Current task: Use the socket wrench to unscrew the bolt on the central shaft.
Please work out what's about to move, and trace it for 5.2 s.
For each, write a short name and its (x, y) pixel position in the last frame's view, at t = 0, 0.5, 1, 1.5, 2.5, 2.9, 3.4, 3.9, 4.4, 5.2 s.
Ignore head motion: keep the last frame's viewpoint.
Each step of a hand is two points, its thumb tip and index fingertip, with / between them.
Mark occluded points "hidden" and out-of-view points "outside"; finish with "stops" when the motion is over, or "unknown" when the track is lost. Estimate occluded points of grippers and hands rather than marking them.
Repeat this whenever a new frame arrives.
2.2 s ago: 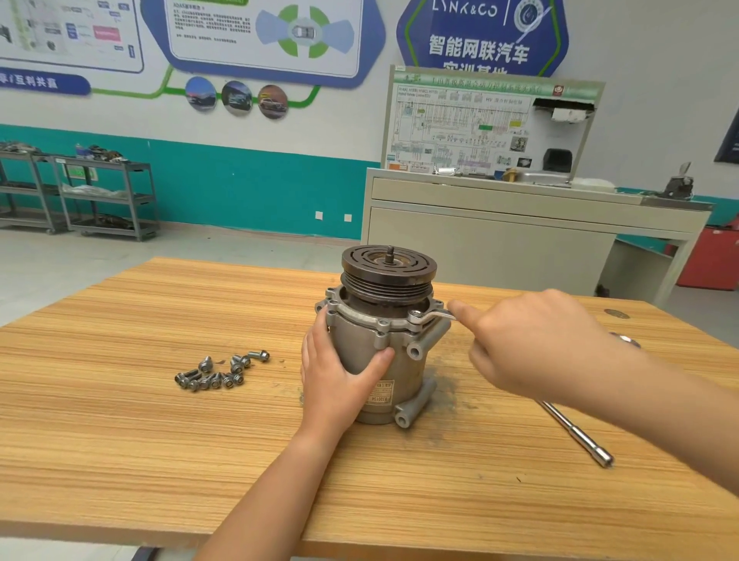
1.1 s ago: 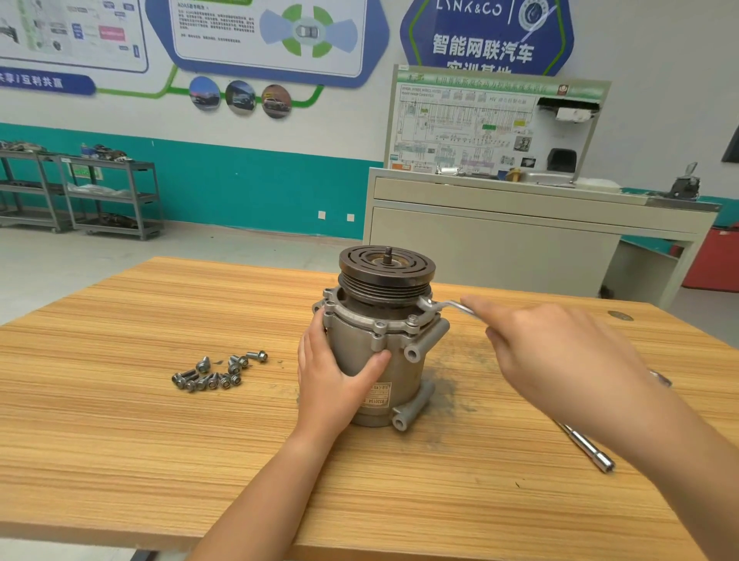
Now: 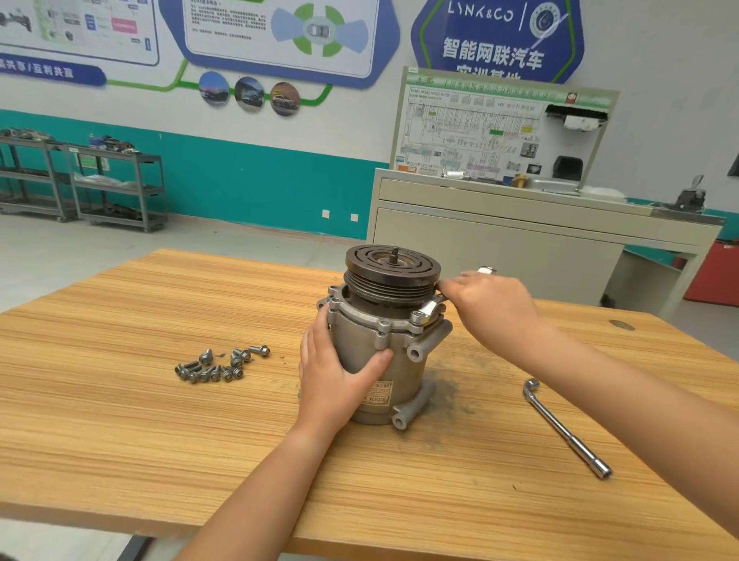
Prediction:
silver offset ring wrench: (435, 302) (465, 323) (441, 320) (443, 303) (436, 320) (452, 307) (505, 251) (442, 316) (463, 351) (445, 317)
right hand: (472, 296)/(447, 288) (487, 360)/(473, 319) (485, 336)/(448, 292) (481, 309)/(459, 297) (471, 342)/(443, 310) (492, 299)/(469, 295) (509, 281)/(499, 239) (483, 323)/(439, 286) (504, 352)/(469, 329) (491, 326)/(448, 282)

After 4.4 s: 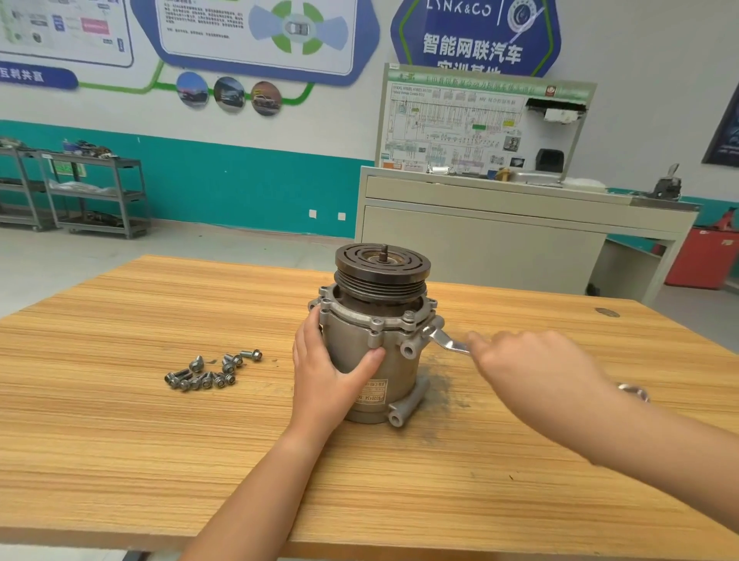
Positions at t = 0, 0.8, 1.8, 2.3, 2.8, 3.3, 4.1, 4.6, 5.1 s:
silver offset ring wrench: (455, 346) (436, 313) (498, 250) (447, 318) (441, 309) (455, 259) (428, 318) (432, 296) (466, 306)
right hand: (496, 345)/(460, 324) (481, 320)/(437, 278) (484, 272)/(482, 259) (494, 342)/(449, 282) (478, 305)/(426, 275) (466, 281)/(459, 261) (472, 343)/(434, 281) (481, 300)/(458, 292) (490, 316)/(461, 270)

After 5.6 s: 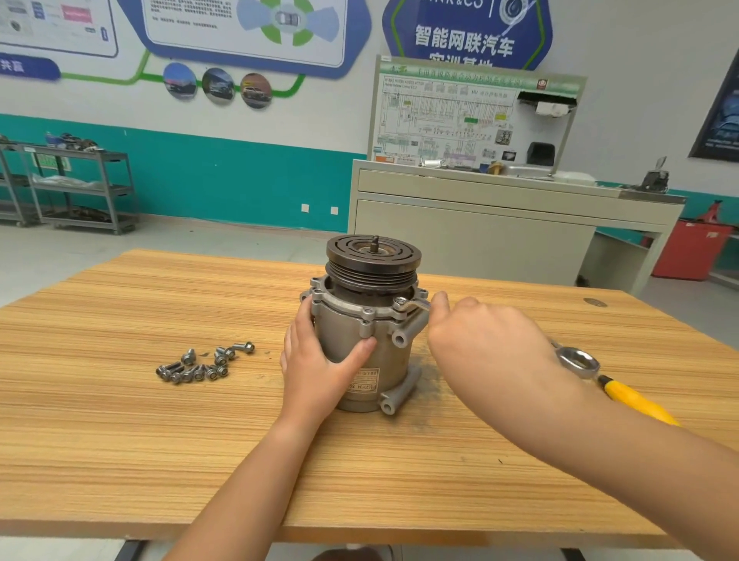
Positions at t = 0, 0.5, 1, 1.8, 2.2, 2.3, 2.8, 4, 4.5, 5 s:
silver offset ring wrench: (421, 304) (422, 286) (442, 294) (434, 290) (515, 232) (478, 242) (431, 303) (443, 303) (418, 306) (420, 286)
right hand: (456, 324)/(421, 272) (443, 277)/(428, 271) (457, 302)/(442, 275) (470, 278)/(450, 276) (490, 243)/(478, 224) (481, 272)/(461, 237) (474, 309)/(439, 269) (462, 320)/(439, 272) (449, 332)/(422, 287) (446, 274)/(435, 275)

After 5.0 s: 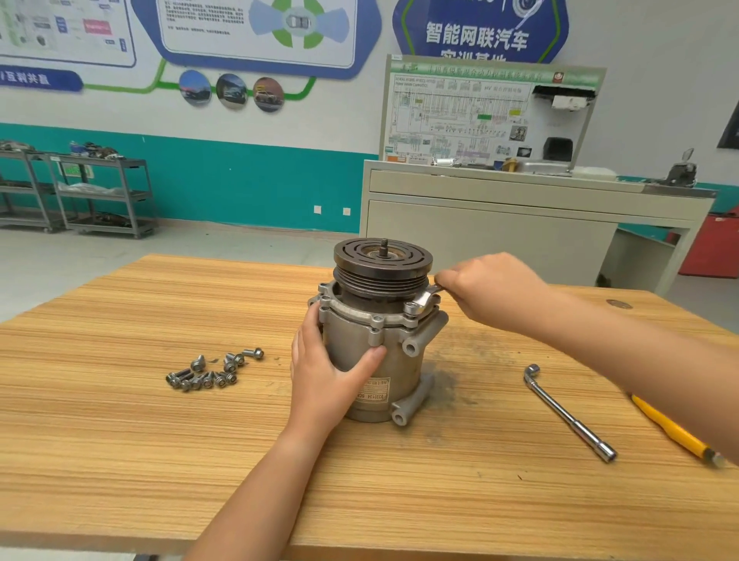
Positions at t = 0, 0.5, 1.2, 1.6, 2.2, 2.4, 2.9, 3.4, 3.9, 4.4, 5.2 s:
silver offset ring wrench: (432, 290) (460, 312) (447, 303) (443, 280) (447, 311) (427, 312) (438, 292) (470, 292) (428, 312) (434, 287) (443, 310)
right hand: (459, 278)/(447, 278) (479, 321)/(454, 280) (485, 293)/(449, 285) (458, 288)/(452, 285) (494, 323)/(467, 303) (469, 361)/(479, 295) (472, 276)/(446, 273) (490, 309)/(471, 270) (456, 330)/(431, 270) (478, 298)/(458, 287) (493, 322)/(448, 270)

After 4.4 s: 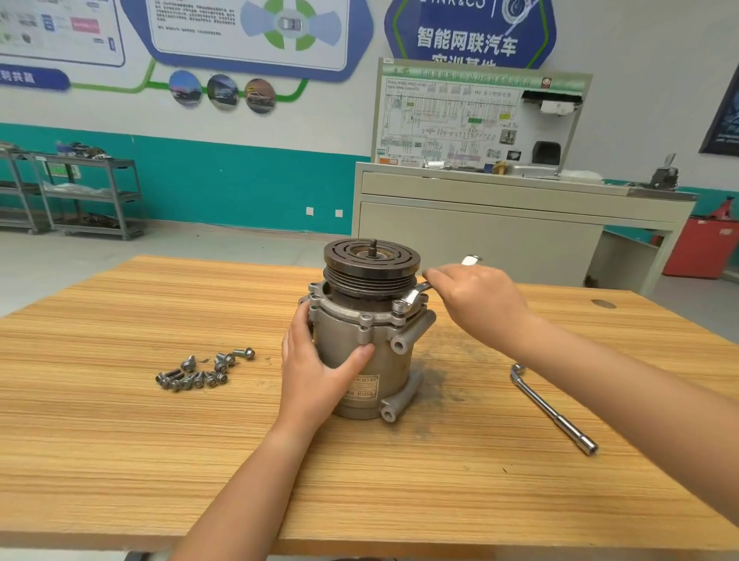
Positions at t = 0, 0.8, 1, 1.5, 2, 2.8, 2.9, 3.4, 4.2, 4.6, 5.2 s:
silver offset ring wrench: (423, 287) (430, 309) (418, 308) (415, 291) (442, 296) (416, 307) (417, 308) (417, 289) (430, 301) (430, 303) (430, 266)
right hand: (465, 297)/(446, 286) (478, 319)/(435, 270) (458, 322)/(419, 277) (444, 281)/(431, 279) (472, 309)/(439, 270) (453, 312)/(417, 291) (450, 317)/(415, 289) (445, 277)/(430, 278) (479, 305)/(451, 296) (459, 303)/(435, 283) (441, 271)/(433, 254)

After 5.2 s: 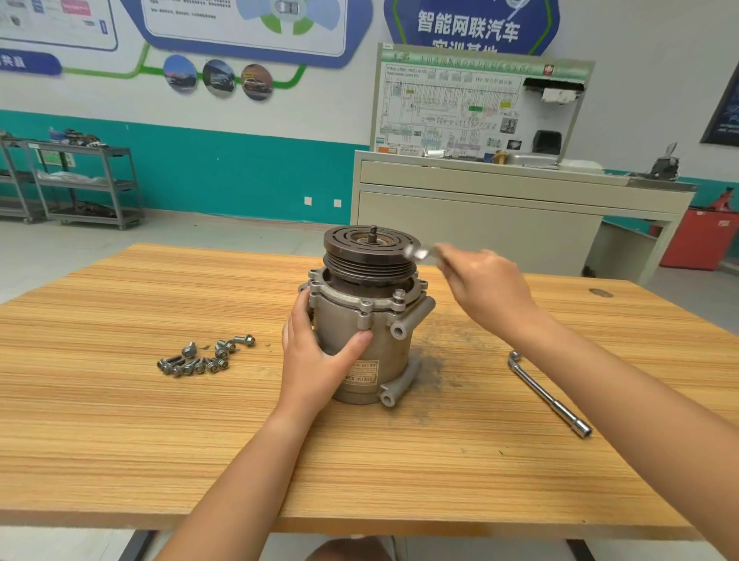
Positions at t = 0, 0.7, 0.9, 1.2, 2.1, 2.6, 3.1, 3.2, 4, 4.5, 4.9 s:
silver offset ring wrench: (430, 252) (417, 290) (415, 292) (414, 293) (423, 273) (449, 253) (415, 290) (412, 291) (414, 292) (425, 277) (481, 234)
right hand: (441, 258)/(433, 241) (460, 302)/(425, 271) (463, 322)/(431, 273) (458, 304)/(414, 273) (459, 284)/(446, 276) (483, 284)/(463, 231) (454, 306)/(423, 262) (454, 309)/(416, 264) (460, 295)/(406, 269) (462, 271)/(440, 265) (487, 273)/(486, 225)

